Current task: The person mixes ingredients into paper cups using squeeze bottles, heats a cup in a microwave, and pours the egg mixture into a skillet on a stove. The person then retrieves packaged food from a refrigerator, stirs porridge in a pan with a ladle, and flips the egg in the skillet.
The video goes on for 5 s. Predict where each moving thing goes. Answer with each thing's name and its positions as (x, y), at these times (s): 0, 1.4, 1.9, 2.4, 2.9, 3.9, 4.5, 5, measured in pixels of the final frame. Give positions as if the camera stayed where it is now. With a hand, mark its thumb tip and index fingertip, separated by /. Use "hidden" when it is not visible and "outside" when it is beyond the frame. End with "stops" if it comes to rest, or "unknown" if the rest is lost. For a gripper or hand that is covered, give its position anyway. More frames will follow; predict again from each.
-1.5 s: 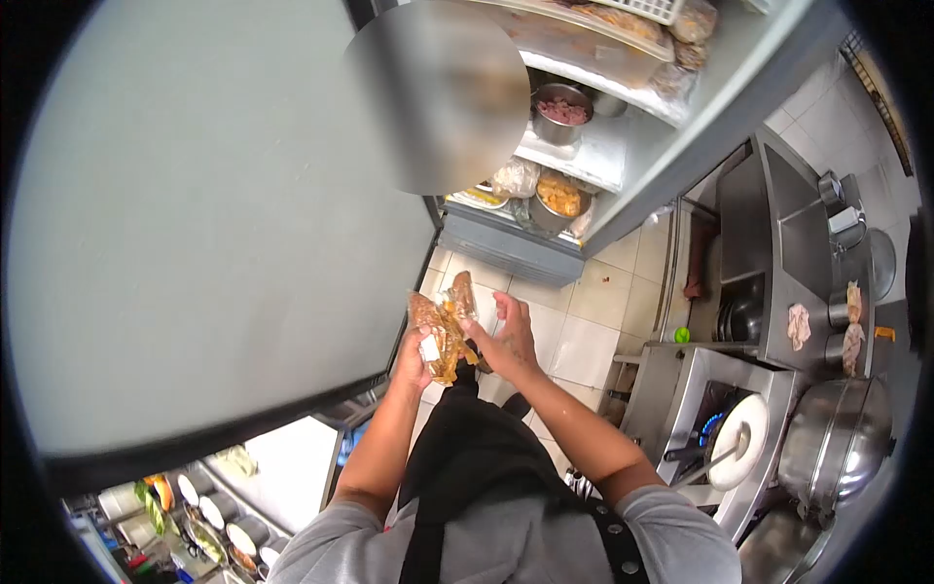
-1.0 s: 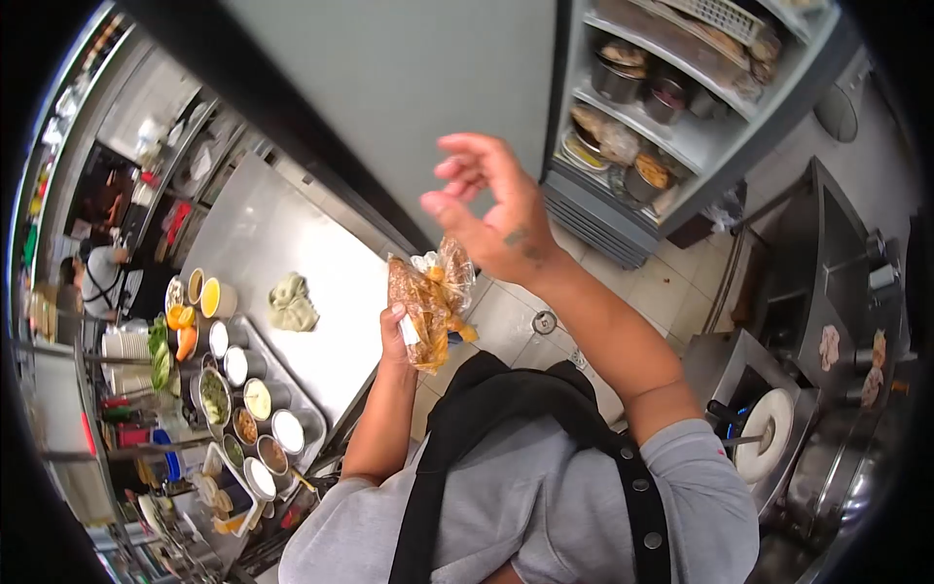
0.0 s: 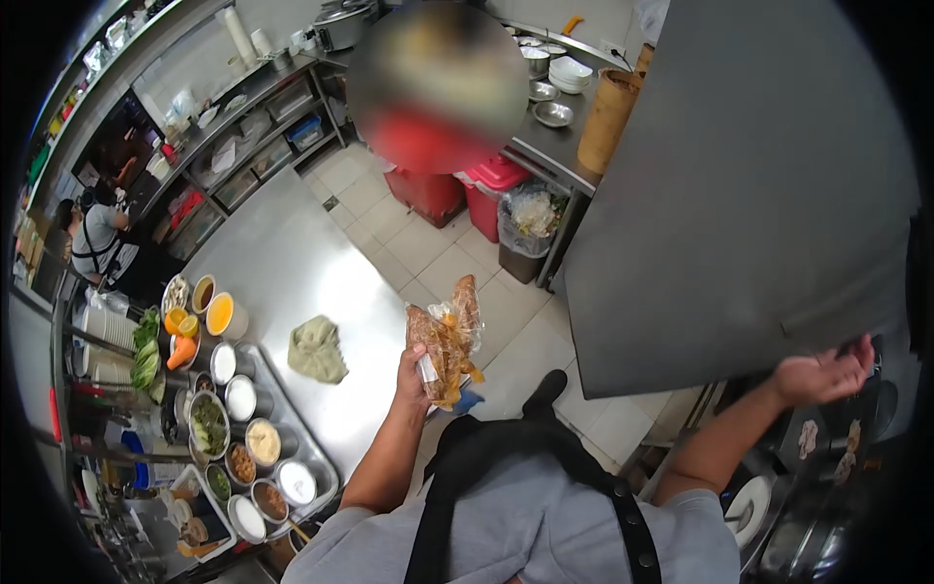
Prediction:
clear plastic packet of brown food: (445, 339) (457, 80) stops
gray refrigerator door: (737, 212) (793, 240) stops
long metal ladle with wooden handle: (723, 517) (723, 517) (723, 517) (723, 517) (723, 517) (756, 504) (752, 525) (759, 503)
left hand: (418, 346)/(435, 321) (468, 78)/(450, 78) (527, 100)/(529, 92) (603, 191)/(609, 198) (687, 337)/(687, 342) (715, 505)/(714, 499) (715, 498)/(715, 493) (723, 497)/(720, 492)
right hand: (856, 367)/(868, 345) (625, 75)/(628, 77) (553, 111)/(563, 122) (643, 277)/(657, 289) (696, 474)/(705, 494) (737, 506)/(734, 502) (724, 514)/(719, 524) (739, 509)/(738, 502)

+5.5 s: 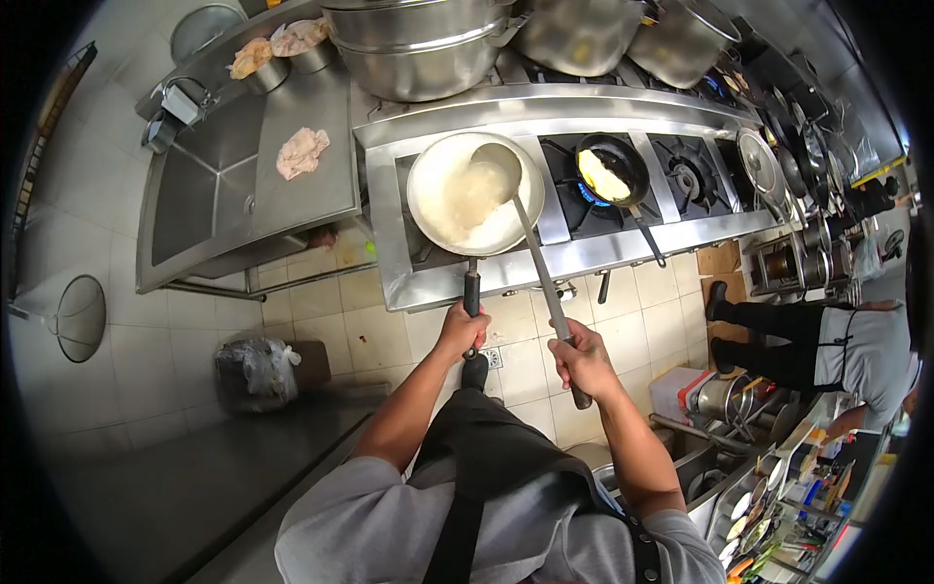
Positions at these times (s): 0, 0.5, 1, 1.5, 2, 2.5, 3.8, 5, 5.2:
silver porridge pan with black handle: (476, 194) (560, 283) (680, 444) (715, 514) (698, 571) hidden (488, 244) (464, 185) (463, 184)
long metal ladle with wooden handle: (537, 260) (623, 357) (680, 552) outside outside outside (576, 327) (510, 237) (510, 242)
left hand: (490, 320)/(481, 313) (523, 426)/(517, 417) (596, 545)/(599, 537) (637, 574)/(644, 568) outside unknown
right hand: (552, 345)/(550, 334) (619, 434)/(634, 413) outside/(660, 576) outside outside outside (593, 421)/(600, 396) (550, 313)/(556, 276) (543, 322)/(557, 286)

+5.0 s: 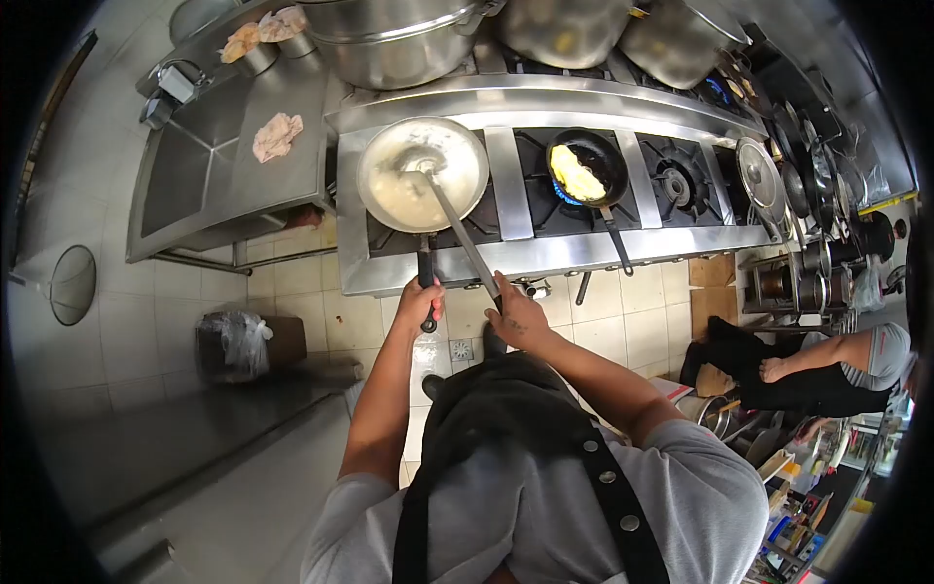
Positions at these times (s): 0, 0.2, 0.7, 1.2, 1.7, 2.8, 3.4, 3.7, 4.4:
small black skillet: (587, 168) (587, 168) (587, 168) (587, 168) (587, 168) (682, 166) (773, 163) stops
yellow omelette: (576, 174) (576, 174) (576, 174) (576, 174) (576, 174) (692, 173) (780, 173) (778, 171) (767, 168)
left hand: (442, 289)/(437, 285) (440, 289)/(436, 284) (439, 306)/(422, 297) (383, 329)/(391, 332) (402, 403)/(405, 411) (486, 401)/(485, 410) (561, 390)/(559, 404) (565, 394)/(561, 410) (546, 396)/(552, 396)
right hand: (492, 313)/(503, 274) (484, 321)/(507, 285) (535, 315)/(533, 312) (567, 273)/(565, 269) (602, 276)/(587, 288) (719, 245)/(721, 253) (781, 202)/(776, 208) stops

